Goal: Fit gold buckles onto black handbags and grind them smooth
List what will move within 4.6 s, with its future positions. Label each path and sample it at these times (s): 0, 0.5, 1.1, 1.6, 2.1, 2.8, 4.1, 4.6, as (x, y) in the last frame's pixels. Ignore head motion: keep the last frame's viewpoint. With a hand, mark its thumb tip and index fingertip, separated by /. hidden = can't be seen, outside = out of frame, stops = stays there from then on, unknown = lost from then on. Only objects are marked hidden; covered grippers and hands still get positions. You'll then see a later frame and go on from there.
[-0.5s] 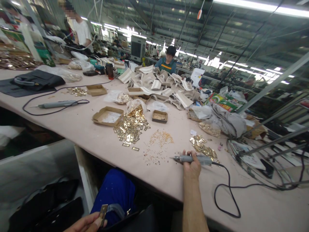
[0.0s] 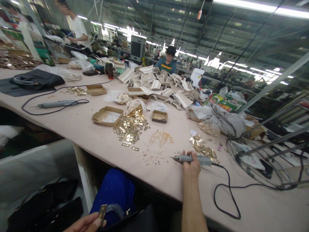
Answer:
gold buckle: hidden hidden (111, 225) (106, 231) (106, 231) (108, 231) outside outside
grey corded rotary tool: (194, 160) (189, 164) (150, 187) (147, 189) (147, 189) (148, 192) (147, 204) (136, 215)
right hand: (192, 152)/(196, 155) (188, 155)/(191, 158) (147, 177)/(151, 174) (143, 180)/(148, 177) (142, 180)/(147, 177) (141, 184)/(147, 177) (131, 200)/(141, 189) (106, 223)/(119, 208)

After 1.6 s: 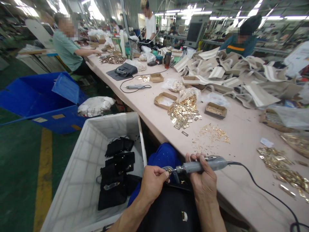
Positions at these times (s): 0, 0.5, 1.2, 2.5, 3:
black handbag: (174, 209) (174, 209) (173, 210) (174, 214) (174, 217)
grey corded rotary tool: (203, 166) (204, 166) (206, 167) (212, 173) (205, 174)
left hand: (169, 173)/(170, 179) (169, 172)/(169, 179) (168, 173)/(169, 179) (169, 176)/(169, 182) (168, 180)/(171, 183)
right hand: (200, 156)/(203, 157) (200, 157)/(204, 157) (201, 158)/(205, 157) (199, 163)/(205, 161) (183, 166)/(188, 163)

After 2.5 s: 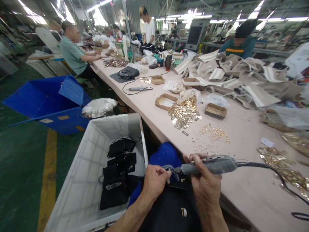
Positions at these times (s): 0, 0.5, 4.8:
black handbag: (174, 208) (173, 210) (189, 189)
gold buckle: (168, 173) (168, 173) (175, 167)
grey corded rotary tool: (209, 167) (202, 167) (266, 165)
left hand: (169, 172)/(170, 178) (168, 176)/(171, 179) (180, 169)/(176, 167)
right hand: (196, 157)/(203, 156) (181, 160)/(186, 158) (268, 157)/(276, 159)

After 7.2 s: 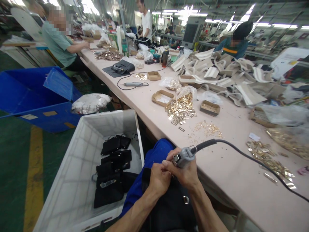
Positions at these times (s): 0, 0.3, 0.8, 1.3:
black handbag: (172, 201) (174, 204) (176, 204) (178, 206)
grey corded rotary tool: (183, 157) (193, 157) (202, 160) (262, 171)
right hand: (164, 162)/(168, 161) (173, 154)/(177, 155) (180, 154)/(185, 156) (259, 161)/(265, 167)

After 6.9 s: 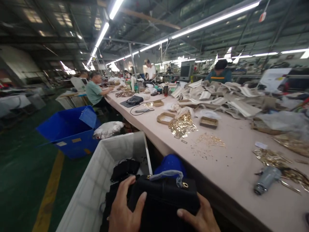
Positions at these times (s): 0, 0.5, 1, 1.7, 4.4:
black handbag: (163, 203) (181, 196) (164, 208) (164, 224) (184, 181)
left hand: (142, 191)/(135, 177) (182, 212)/(175, 180) (142, 199)/(146, 186) (168, 192)/(166, 186) (177, 171)/(177, 176)

